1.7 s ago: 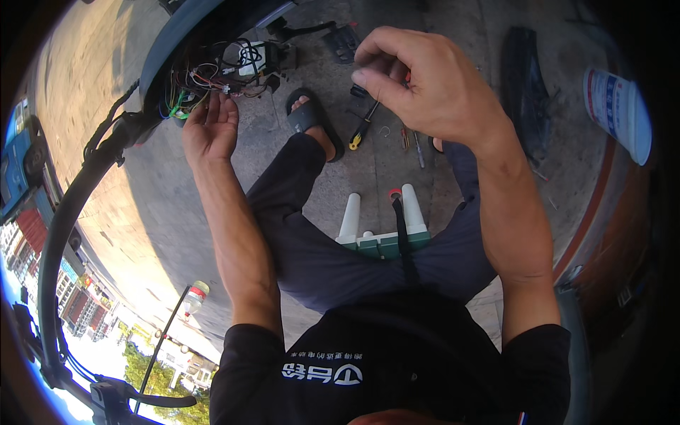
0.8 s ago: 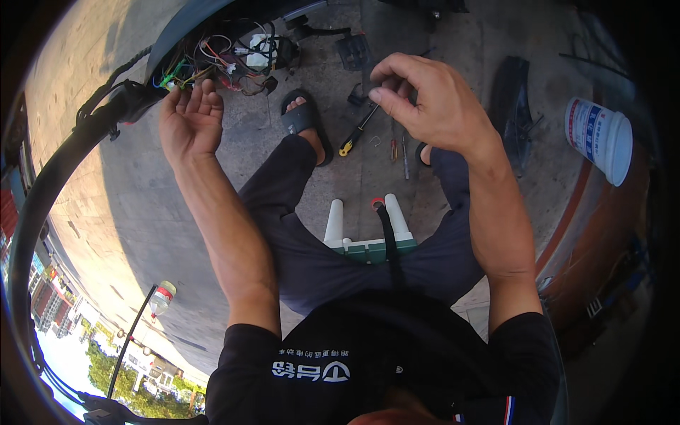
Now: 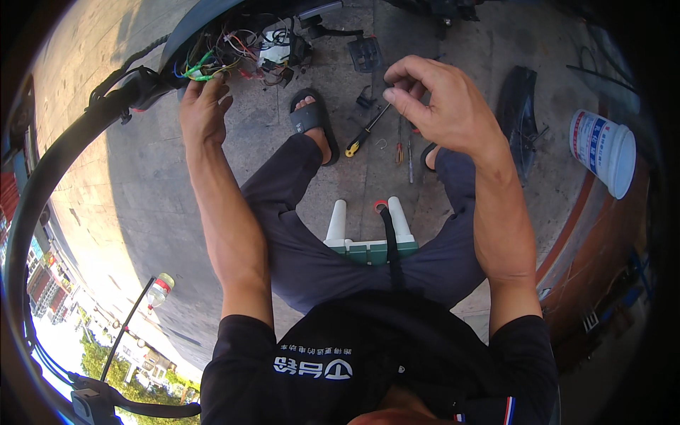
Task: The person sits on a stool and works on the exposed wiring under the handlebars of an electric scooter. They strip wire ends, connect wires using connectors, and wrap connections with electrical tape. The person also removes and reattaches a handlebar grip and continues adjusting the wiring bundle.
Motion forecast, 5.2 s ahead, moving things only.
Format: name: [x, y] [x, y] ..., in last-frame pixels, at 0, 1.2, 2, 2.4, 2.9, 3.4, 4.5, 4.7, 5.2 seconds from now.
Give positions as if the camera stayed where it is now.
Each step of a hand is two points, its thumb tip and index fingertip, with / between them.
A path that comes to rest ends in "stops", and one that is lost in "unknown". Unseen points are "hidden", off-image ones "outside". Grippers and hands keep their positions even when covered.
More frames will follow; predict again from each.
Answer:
multicolored wiring bundle: [221, 58] [228, 60] [237, 59] [237, 59] [236, 58] [234, 59] stops
pink and white wire connector: hidden [272, 77] [289, 85] [291, 82] [295, 80] [296, 78] [291, 88] [289, 90] [282, 92]
left hand: [216, 76]/[216, 72] [230, 71]/[234, 68] [267, 77]/[277, 72] [265, 75]/[277, 71] [266, 73]/[277, 70] [268, 70]/[276, 67] [277, 80]/[276, 82] [275, 81]/[272, 80] [259, 77]/[264, 76]
right hand: [392, 96]/[395, 79] [266, 83]/[262, 85] [300, 84]/[286, 102] [298, 82]/[295, 94] [309, 76]/[297, 96] [304, 94]/[310, 69] [294, 88]/[294, 101] stops

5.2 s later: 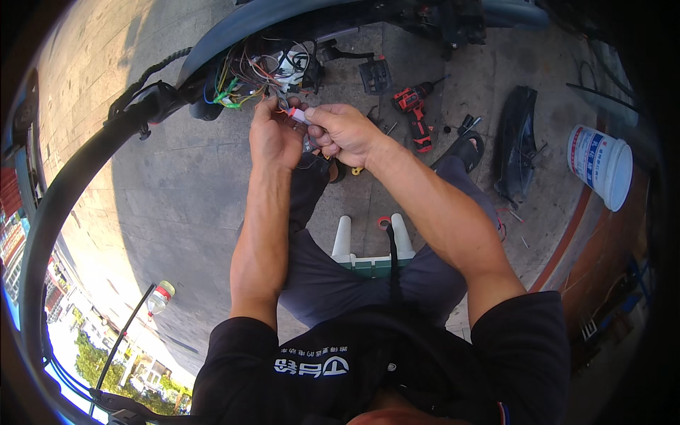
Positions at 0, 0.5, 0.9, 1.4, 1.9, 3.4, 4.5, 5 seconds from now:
pink and white wire connector: [297, 115] [299, 111] [298, 108] [295, 109] [300, 104] [290, 103] [271, 98] [275, 112]
left hand: [275, 98]/[280, 97] [274, 99]/[283, 98] [269, 99]/[285, 92] [278, 98]/[281, 97] [276, 97]/[283, 94] [271, 96]/[280, 97] [248, 96]/[265, 85] [255, 101]/[265, 96]
right hand: [305, 111]/[309, 122] [307, 109]/[308, 119] [303, 105]/[302, 115] [297, 107]/[305, 120] [303, 101]/[302, 112] [291, 102]/[289, 121] [276, 96]/[266, 110] [292, 75]/[295, 66]

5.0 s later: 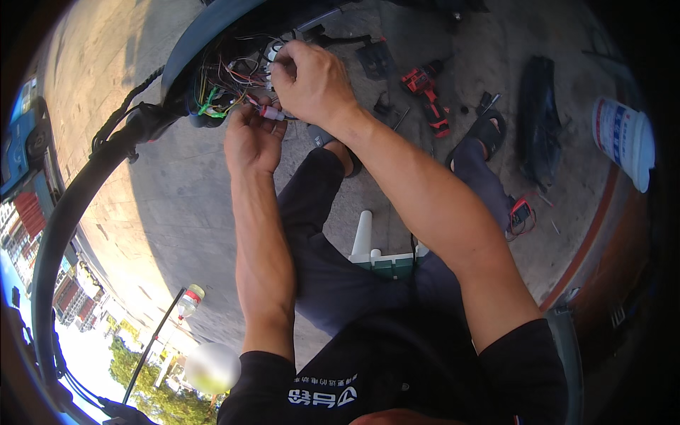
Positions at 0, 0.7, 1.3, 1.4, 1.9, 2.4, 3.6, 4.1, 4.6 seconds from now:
left hand: [246, 105]/[256, 98] [258, 105]/[263, 101] [235, 128]/[235, 125] [218, 123]/[218, 121] [213, 92]/[215, 88] [219, 79]/[225, 76] [154, 214]/[157, 204] [205, 110]/[210, 105] [220, 88]/[222, 86]
right hand: [275, 72]/[280, 62] [273, 63]/[270, 49] [345, 183]/[338, 158] [356, 186]/[347, 162] [364, 181]/[355, 158] [360, 184]/[348, 162] [361, 160]/[349, 136] [385, 163]/[377, 138] [398, 178]/[385, 152]

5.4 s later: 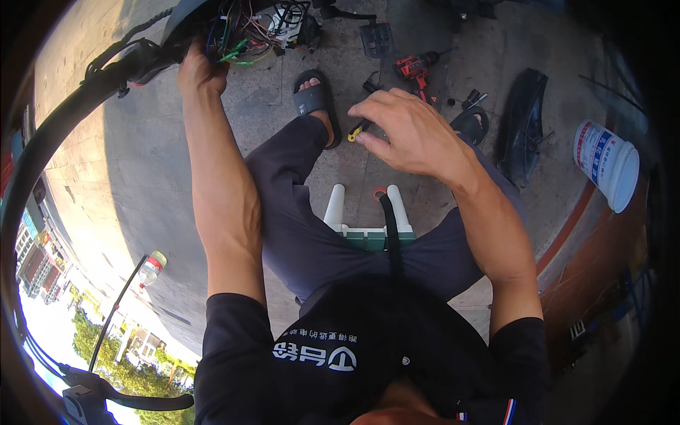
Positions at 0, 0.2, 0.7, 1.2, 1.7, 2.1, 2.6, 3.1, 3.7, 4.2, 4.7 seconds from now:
left hand: [200, 35]/[204, 28] [199, 29]/[204, 23] [203, 32]/[218, 25] [218, 44]/[215, 31] [222, 43]/[214, 22] [227, 41]/[218, 25] [217, 22]/[221, 19] [216, 29]/[219, 21] [208, 29]/[216, 22] [219, 29]/[216, 21] [222, 30]/[218, 24]
right hand: [369, 137]/[360, 113] [369, 141]/[361, 115] [382, 138]/[373, 112] [354, 130]/[345, 104] [341, 125]/[335, 103] [341, 126]/[335, 104] [350, 134]/[341, 108] [350, 140]/[343, 115] [360, 140]/[352, 115] stops

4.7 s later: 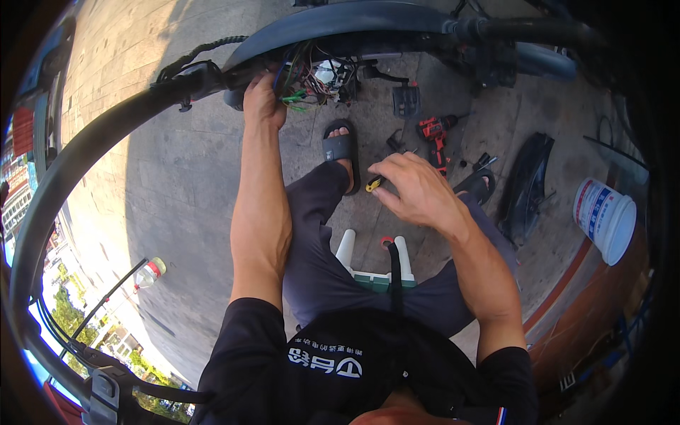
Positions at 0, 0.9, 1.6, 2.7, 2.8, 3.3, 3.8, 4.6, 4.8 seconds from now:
left hand: [275, 68]/[272, 61] [284, 69]/[285, 61] [284, 68]/[286, 61] [283, 67]/[285, 62] [284, 68]/[286, 62] [282, 69]/[281, 60] [271, 64]/[272, 58] [261, 64]/[266, 62] [261, 64]/[267, 62]

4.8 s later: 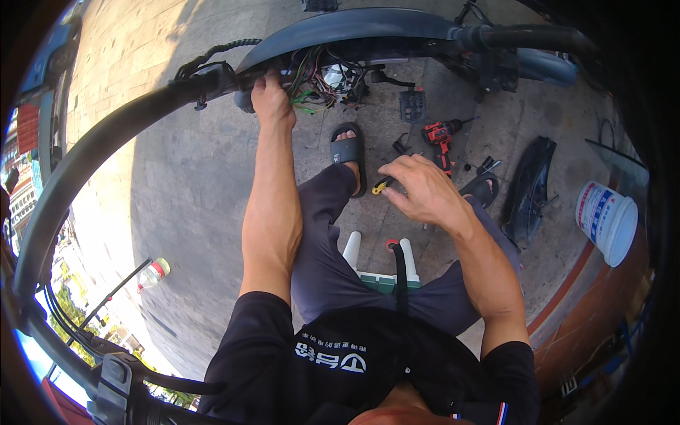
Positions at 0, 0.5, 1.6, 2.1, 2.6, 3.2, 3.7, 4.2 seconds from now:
left hand: [273, 67]/[278, 65] [285, 72]/[285, 63] stops

